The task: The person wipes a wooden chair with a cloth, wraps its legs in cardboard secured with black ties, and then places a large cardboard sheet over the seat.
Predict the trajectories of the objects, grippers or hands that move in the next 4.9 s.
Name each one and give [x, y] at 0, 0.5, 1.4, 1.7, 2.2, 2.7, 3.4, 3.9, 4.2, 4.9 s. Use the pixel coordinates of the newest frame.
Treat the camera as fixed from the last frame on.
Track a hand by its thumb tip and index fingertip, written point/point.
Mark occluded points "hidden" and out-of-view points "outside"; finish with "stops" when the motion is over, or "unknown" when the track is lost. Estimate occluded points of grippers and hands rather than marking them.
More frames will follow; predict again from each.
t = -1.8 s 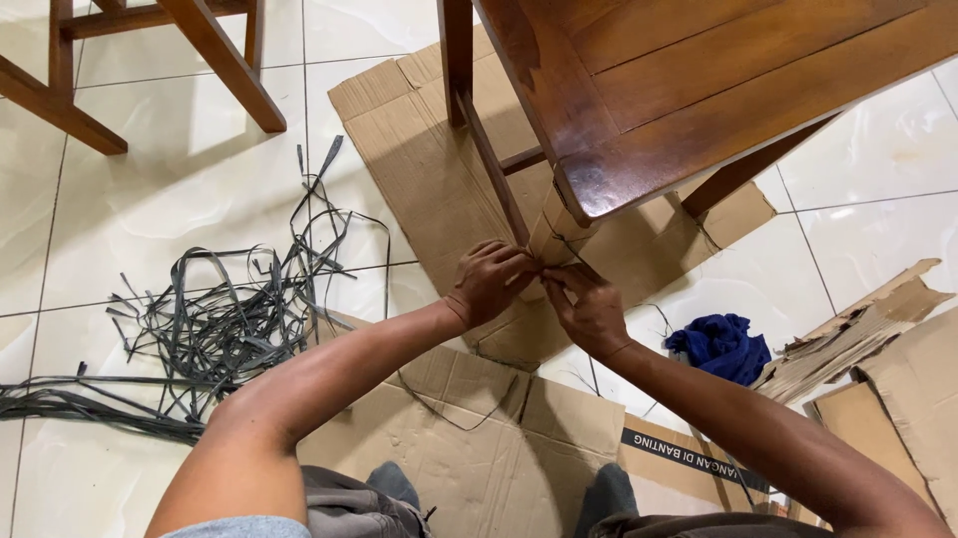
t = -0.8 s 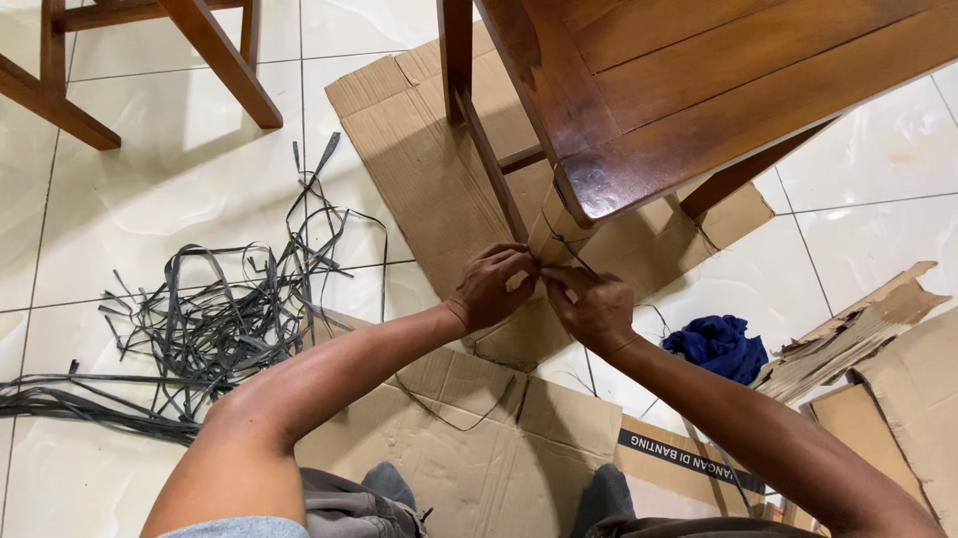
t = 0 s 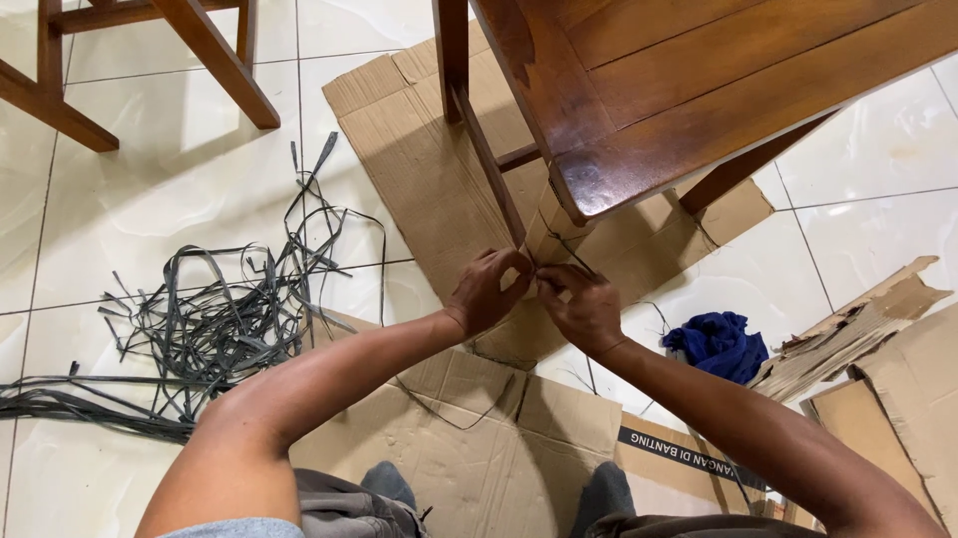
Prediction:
right hand: [545, 283]/[541, 277] [545, 283]/[540, 280] [560, 283]/[556, 277] [565, 286]/[560, 280] [551, 286]/[555, 282] [539, 281]/[547, 284] [541, 284]/[549, 283] [545, 303]/[540, 295] [537, 294]/[537, 293] [537, 279]/[546, 288]

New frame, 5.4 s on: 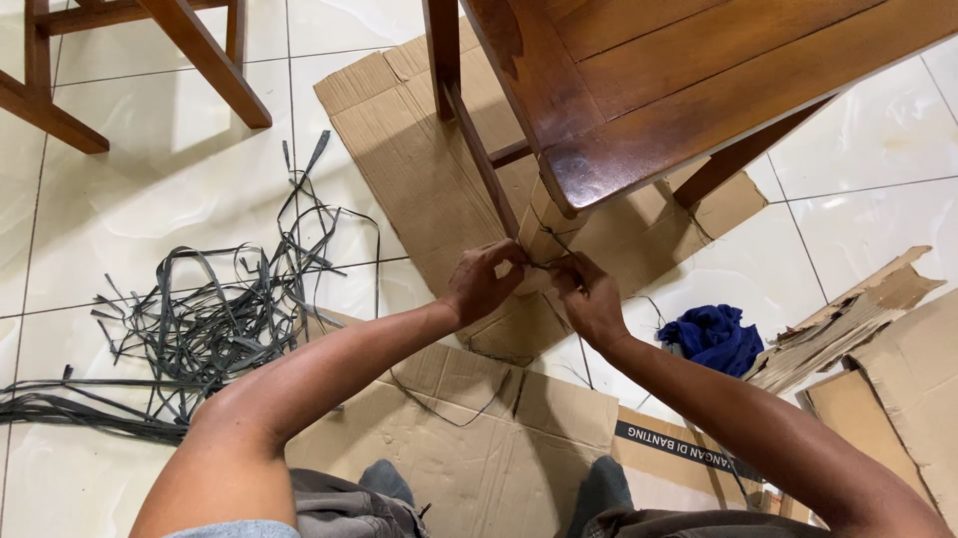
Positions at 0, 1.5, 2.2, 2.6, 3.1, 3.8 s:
left hand: [521, 265]/[526, 263] [518, 267]/[521, 264] [520, 268]/[522, 258] [522, 261]/[522, 258] [523, 259]/[525, 256] [511, 273]/[513, 243]
right hand: [557, 273]/[550, 273] [551, 283]/[552, 273] [569, 290]/[564, 287] [570, 287]/[572, 295] [552, 298]/[569, 311] [576, 313]/[580, 308]

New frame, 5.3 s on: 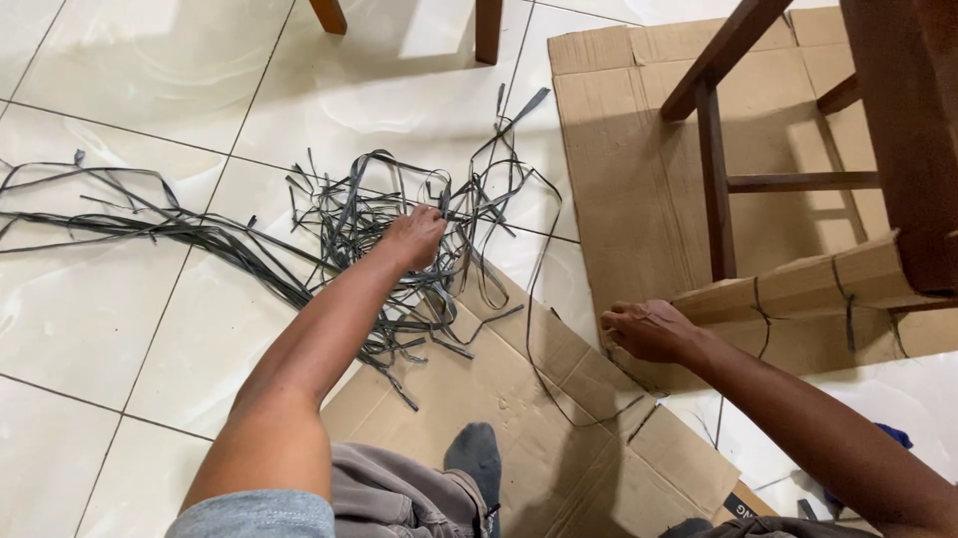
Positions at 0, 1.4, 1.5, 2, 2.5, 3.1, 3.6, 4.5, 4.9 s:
black plastic tie: hidden hidden hidden [416, 223] [451, 153] [645, 258] [675, 328] [697, 342] [691, 328]
left hand: [433, 244]/[436, 231] [402, 211]/[406, 209] [399, 225]/[403, 222] [407, 237]/[404, 237] [452, 173]/[450, 164] [652, 269]/[646, 258] [670, 302]/[659, 309] [695, 343]/[698, 339] [664, 301]/[663, 300]
right hand: [617, 334]/[612, 329] [614, 336]/[612, 330] [615, 336]/[613, 330] [617, 336]/[617, 332] [620, 332]/[618, 332] [631, 295]/[638, 267] [695, 370]/[689, 365] [700, 366]/[681, 345] [730, 355]/[718, 369]

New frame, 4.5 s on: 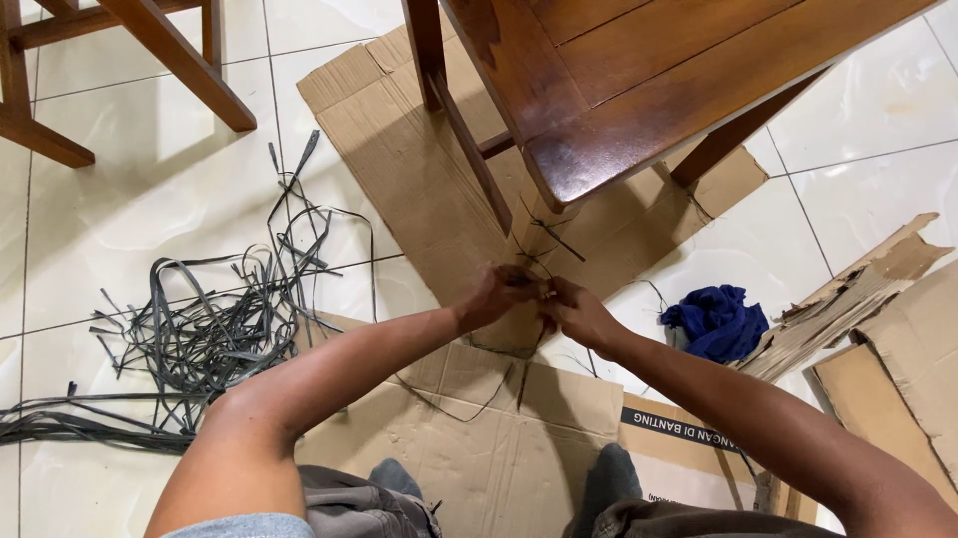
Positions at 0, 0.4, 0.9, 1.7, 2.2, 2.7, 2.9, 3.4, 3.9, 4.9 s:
black plastic tie: [542, 290] [542, 279] [527, 253] [507, 254] [523, 284] [508, 289] [507, 288] [508, 289] [509, 286] [516, 287]
left hand: [542, 292]/[545, 286] [508, 268]/[510, 266] [507, 247]/[509, 232] [477, 265]/[478, 268] [510, 279]/[512, 278] [505, 278]/[508, 278] [506, 279]/[507, 278] [511, 289]/[510, 286] stops
right hand: [546, 310]/[534, 298] [582, 287]/[582, 302] [568, 252]/[573, 258] [563, 262]/[570, 274] [536, 310]/[533, 303] [509, 324]/[507, 310] [507, 326]/[506, 310] [505, 306]/[516, 311] [511, 282]/[512, 285] [524, 288]/[532, 289]

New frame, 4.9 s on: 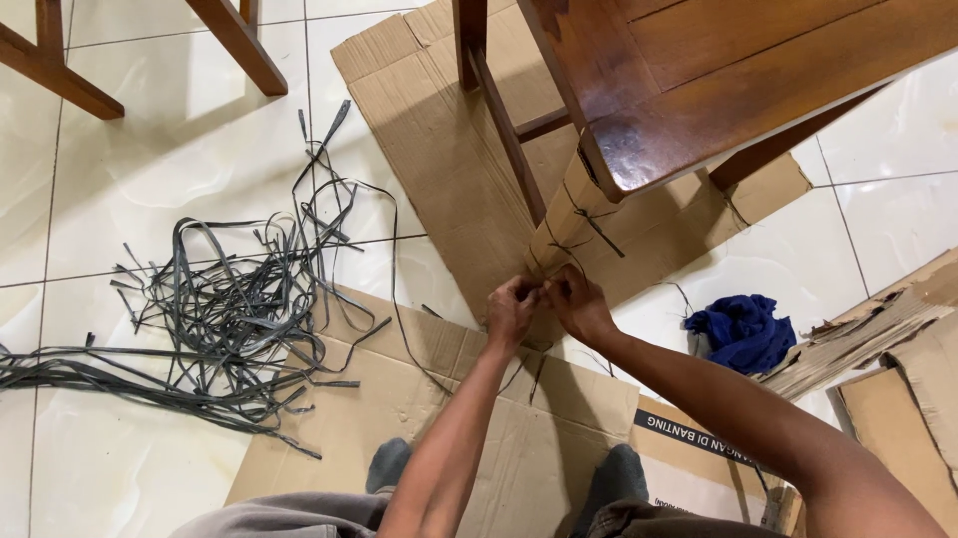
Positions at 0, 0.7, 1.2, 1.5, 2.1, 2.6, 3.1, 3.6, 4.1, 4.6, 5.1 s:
left hand: [536, 292]/[539, 284] [536, 284]/[534, 284] [525, 269]/[537, 279] [525, 265]/[538, 269] [540, 286]/[540, 275] [537, 291]/[535, 288] [521, 273]/[519, 271] [519, 269]/[521, 262] [522, 283]/[529, 276] [547, 287]/[546, 281] [543, 291]/[546, 287]
right hand: [548, 285]/[555, 286] [548, 283]/[546, 279] [545, 281]/[544, 279] [547, 283]/[550, 277] [550, 286]/[545, 285] [551, 292]/[552, 284] [557, 280]/[554, 266] [549, 286]/[547, 283] [568, 275]/[556, 257] [552, 299]/[547, 285] [549, 274]/[549, 271]

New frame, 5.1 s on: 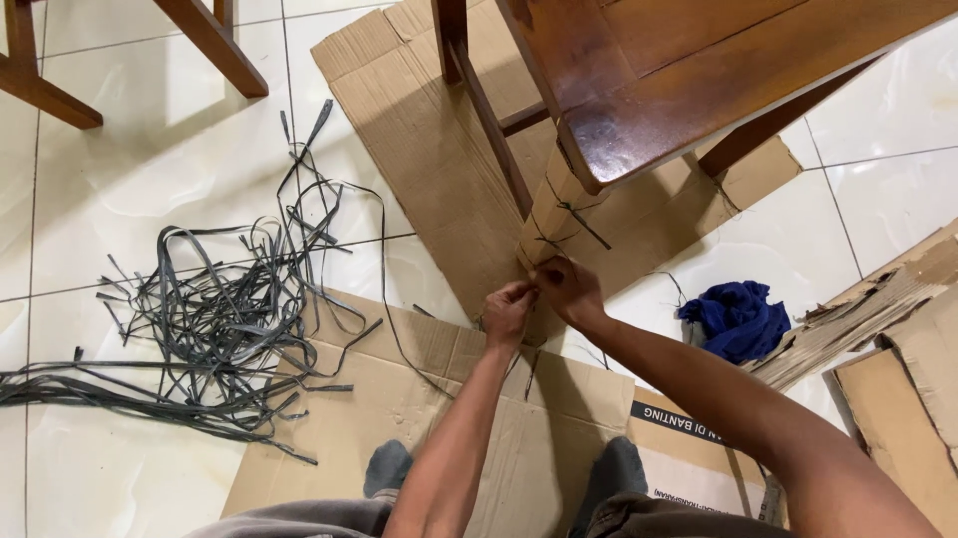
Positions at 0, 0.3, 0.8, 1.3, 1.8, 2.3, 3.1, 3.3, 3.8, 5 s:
left hand: [533, 290]/[536, 286] [525, 290]/[531, 285] [523, 295]/[525, 293] [503, 270]/[521, 280] [523, 272]/[527, 274] [529, 265]/[533, 269] [528, 267]/[532, 272] [524, 270]/[528, 275] [531, 275]/[534, 270] [522, 261]/[517, 264]

